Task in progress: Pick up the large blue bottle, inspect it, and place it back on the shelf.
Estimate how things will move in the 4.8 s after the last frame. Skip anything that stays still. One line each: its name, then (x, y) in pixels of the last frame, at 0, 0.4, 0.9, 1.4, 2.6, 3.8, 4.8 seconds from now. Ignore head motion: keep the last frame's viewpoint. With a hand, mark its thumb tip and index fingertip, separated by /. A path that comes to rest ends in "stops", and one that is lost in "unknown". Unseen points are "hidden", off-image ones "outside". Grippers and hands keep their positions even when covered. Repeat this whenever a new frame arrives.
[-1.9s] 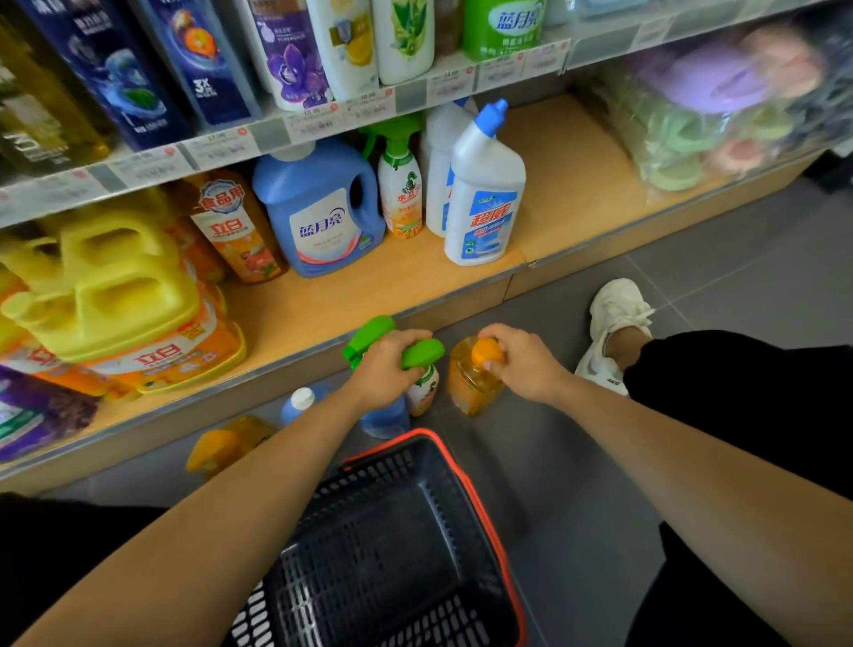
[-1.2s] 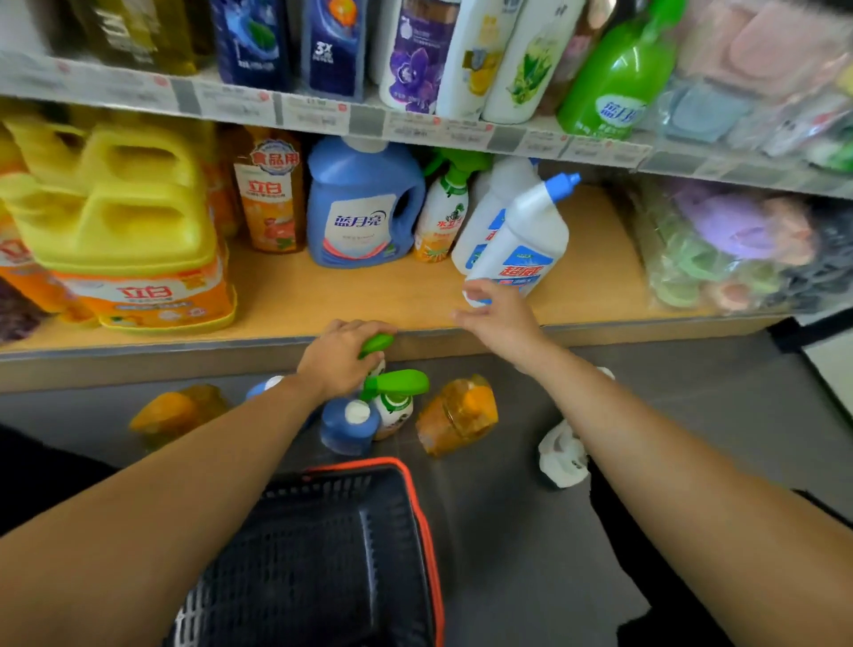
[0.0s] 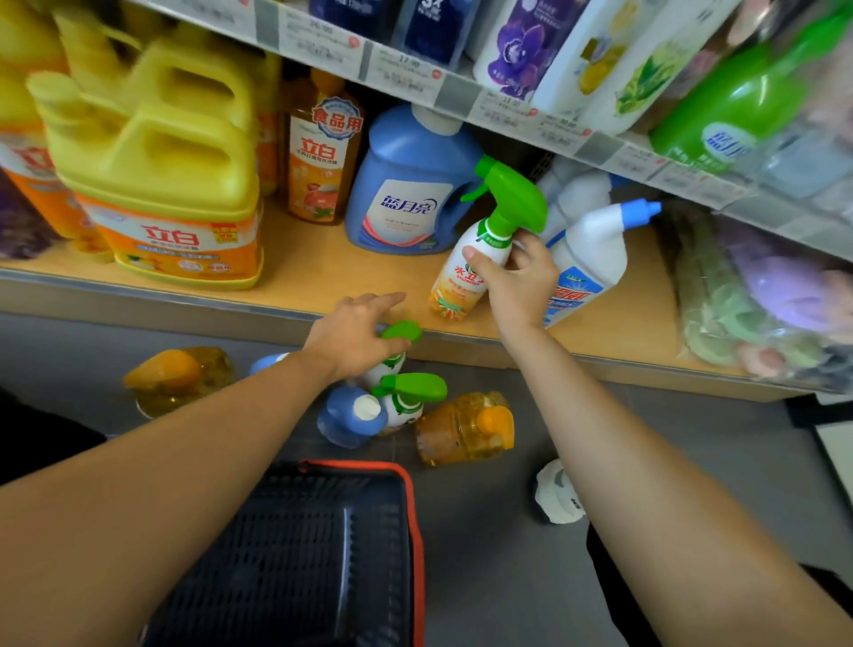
white and orange spray bottle with green trigger: (480, 253) (485, 281) (345, 441) (299, 514) (308, 551) (309, 565) (336, 487)
left hand: (409, 339)/(403, 289) (465, 355)/(461, 280) (320, 556)/(343, 437) (250, 476)/(282, 390) (260, 485)/(268, 451) (270, 447)/(278, 394) (345, 580)/(353, 484)
right hand: (469, 252)/(500, 236) (489, 278)/(511, 241) (444, 356)/(469, 295) (330, 429)/(333, 371) (302, 499)/(289, 427) (337, 461)/(327, 405) (387, 395)/(351, 374)

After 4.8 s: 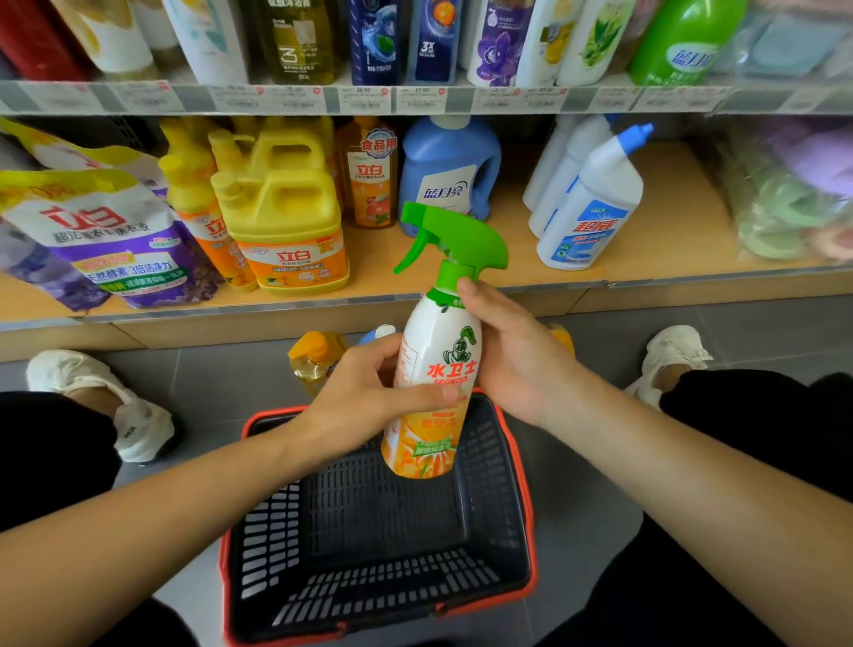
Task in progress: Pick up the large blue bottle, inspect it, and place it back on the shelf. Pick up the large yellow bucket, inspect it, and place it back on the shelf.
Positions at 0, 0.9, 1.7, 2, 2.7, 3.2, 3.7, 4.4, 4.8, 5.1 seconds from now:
white and orange spray bottle with green trigger: (439, 354) (438, 349) (422, 322) (445, 290) (426, 301) (450, 317) (453, 302) (469, 268) (392, 312) (365, 357)
left hand: (456, 393)/(449, 358) (470, 390)/(433, 360) (444, 355)/(432, 330) (438, 363)/(424, 292) (430, 339)/(414, 243) (424, 322)/(437, 267) (395, 280)/(393, 216) (397, 330)/(394, 307) (350, 294)/(344, 265) (370, 339)/(367, 304)
right hand: (455, 287)/(432, 285) (454, 278)/(451, 300) (435, 313)/(423, 298) (470, 272)/(446, 273) (426, 364)/(440, 259) (424, 362)/(442, 276) (433, 321)/(445, 264) (500, 258)/(549, 183) (446, 334)/(448, 307) (469, 368)/(469, 322)

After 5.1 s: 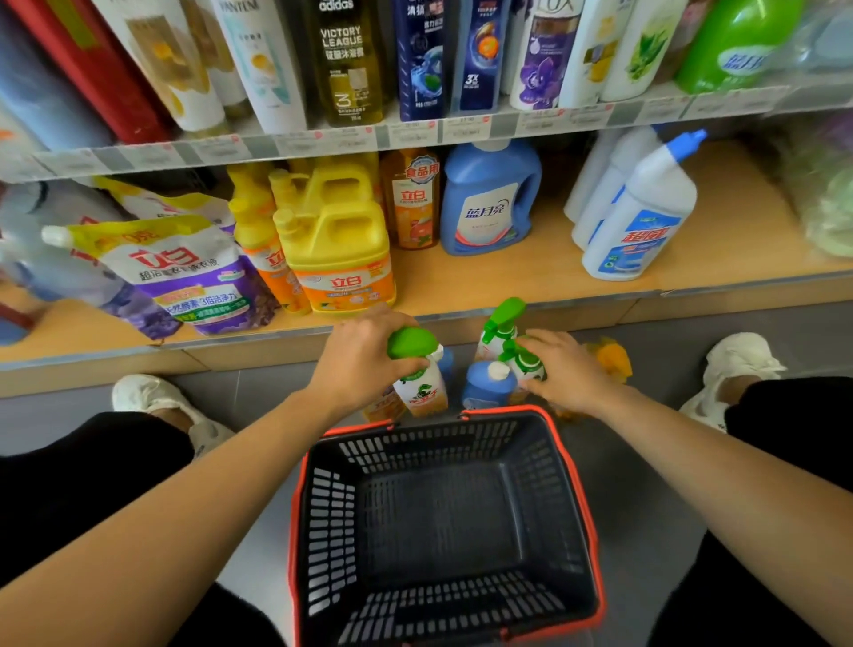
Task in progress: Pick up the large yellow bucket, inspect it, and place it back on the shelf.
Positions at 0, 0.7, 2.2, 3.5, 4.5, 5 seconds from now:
white and orange spray bottle with green trigger: (418, 378) (440, 399) stops
large blue detergent bottle: (489, 199) (489, 199) (470, 210) (493, 514) (509, 458) (509, 447)
left hand: (424, 361)/(419, 326) (450, 308)/(449, 286) (389, 251)/(377, 199) (444, 285)/(442, 241) (438, 274)/(416, 263) (452, 292)/(406, 244)
right hand: (520, 386)/(517, 339) (515, 373)/(511, 342) (476, 230)/(484, 248) (516, 384)/(538, 376) (484, 406)/(517, 394) (470, 390)/(502, 386)

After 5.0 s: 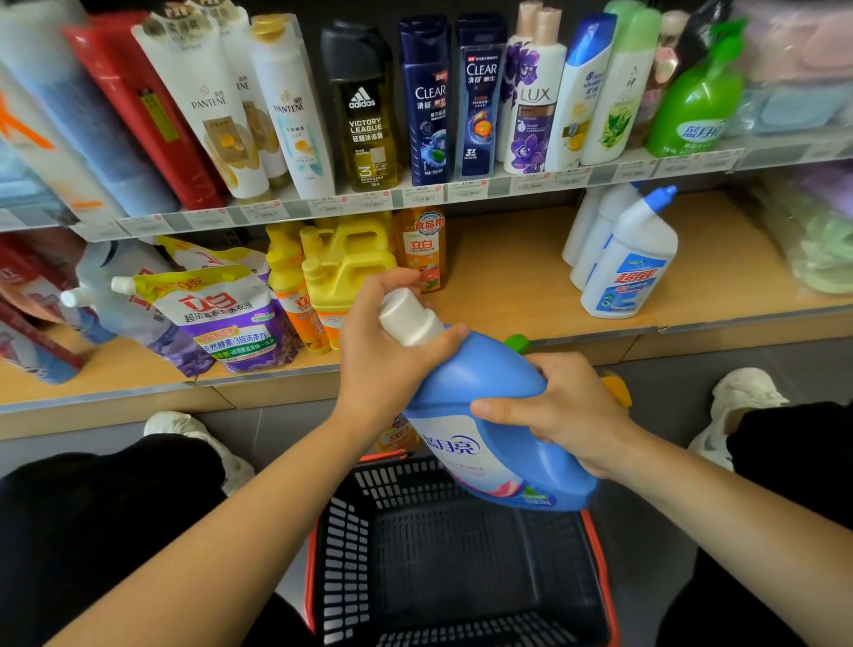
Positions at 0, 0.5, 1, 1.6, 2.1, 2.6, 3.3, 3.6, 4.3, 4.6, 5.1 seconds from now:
large blue detergent bottle: (490, 416) (494, 412) (498, 375) (459, 391) (426, 340) (431, 375) (420, 342) (429, 351) (444, 360) (446, 361) (460, 398)
left hand: (455, 322)/(417, 283) (446, 324)/(400, 264) (478, 372)/(475, 379) (474, 388)/(485, 377) (441, 349)/(451, 317) (421, 327)/(408, 336) (406, 300)/(406, 298) (424, 325)/(426, 320) (453, 332)/(454, 336) (459, 342)/(461, 332) (478, 399)/(474, 394)
right hand: (472, 404)/(499, 399) (487, 390)/(534, 395) (506, 368)/(493, 368) (500, 391)/(479, 350) (485, 469)/(472, 378) (491, 397)/(488, 352) (451, 460)/(494, 373) (475, 444)/(526, 350) (517, 431)/(505, 425) (525, 421)/(508, 407) (513, 380)/(500, 371)

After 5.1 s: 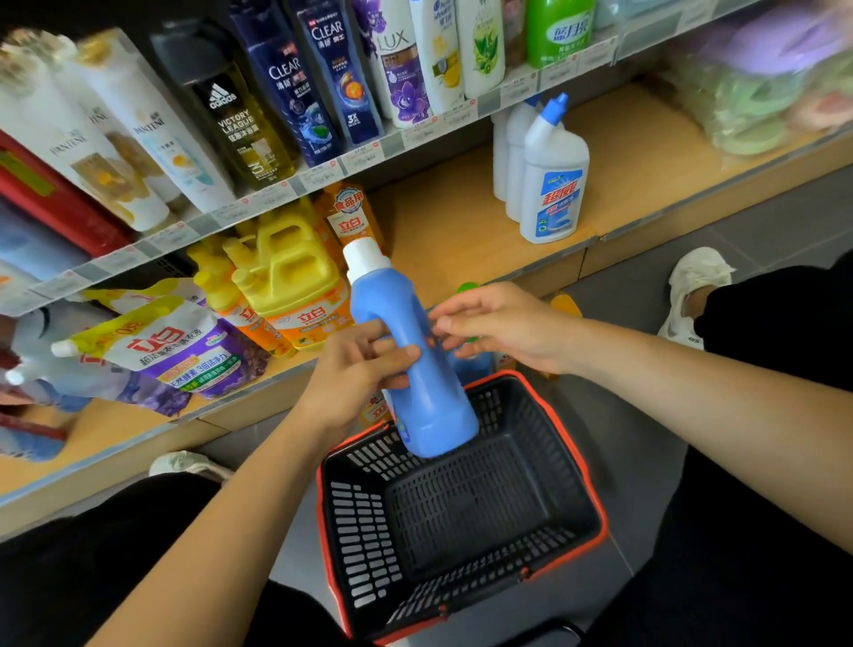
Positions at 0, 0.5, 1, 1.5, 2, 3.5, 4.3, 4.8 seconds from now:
large blue detergent bottle: (411, 358) (427, 346) (465, 323) (448, 202) (427, 203) (391, 195) stops
orange dish soap pump bottle: (352, 217) (352, 217) (352, 217) (352, 217) (352, 217) (344, 230) (356, 248) (366, 258)
left hand: (415, 352)/(413, 349) (425, 344)/(401, 349) (376, 290)/(378, 283) (402, 198)/(377, 183) (420, 207)/(395, 174) (304, 275)/(285, 240) (309, 275)/(286, 240) (366, 235)/(345, 203)
right hand: (441, 325)/(432, 321) (441, 315)/(421, 324) (465, 311)/(470, 303) (481, 215)/(481, 195) (457, 227)/(471, 208) (349, 238)/(368, 209) (363, 263)/(372, 232) (382, 286)/(370, 238)

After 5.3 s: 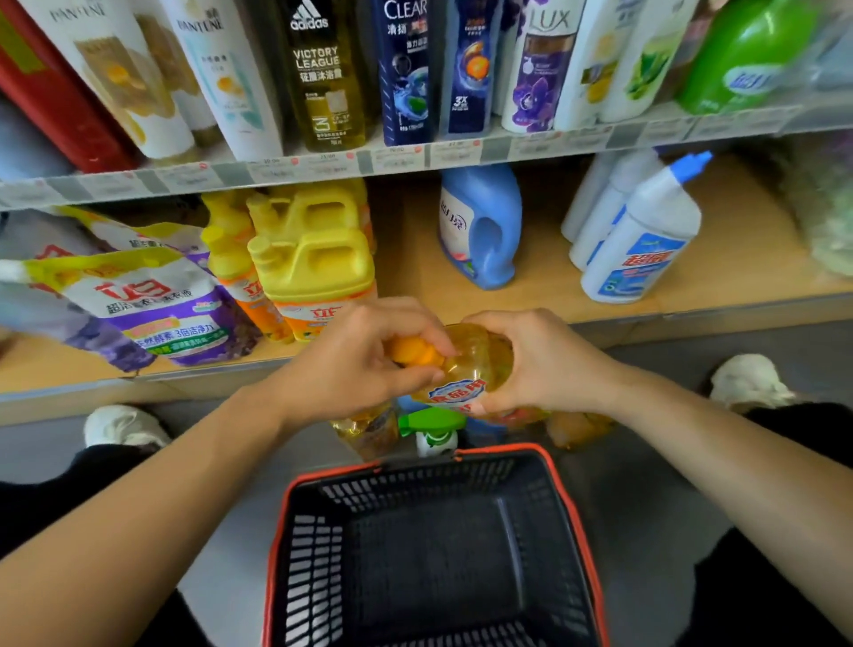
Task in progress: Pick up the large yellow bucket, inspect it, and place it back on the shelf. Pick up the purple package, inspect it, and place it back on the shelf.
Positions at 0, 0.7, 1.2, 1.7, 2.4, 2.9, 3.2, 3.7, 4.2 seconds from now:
left hand: (441, 373)/(450, 350) (412, 304)/(426, 296) (383, 287)/(390, 307) (418, 312)/(421, 266) (463, 372)/(454, 323) (446, 310)/(465, 318) (454, 301)/(476, 314) (469, 300)/(454, 340) (468, 341)/(512, 301)
right hand: (466, 408)/(452, 337) (475, 387)/(457, 310) (472, 373)/(459, 298) (466, 372)/(458, 294) (508, 272)/(494, 268) (515, 312)/(523, 230) (480, 365)/(471, 286) (506, 346)/(519, 256) (490, 355)/(496, 266)

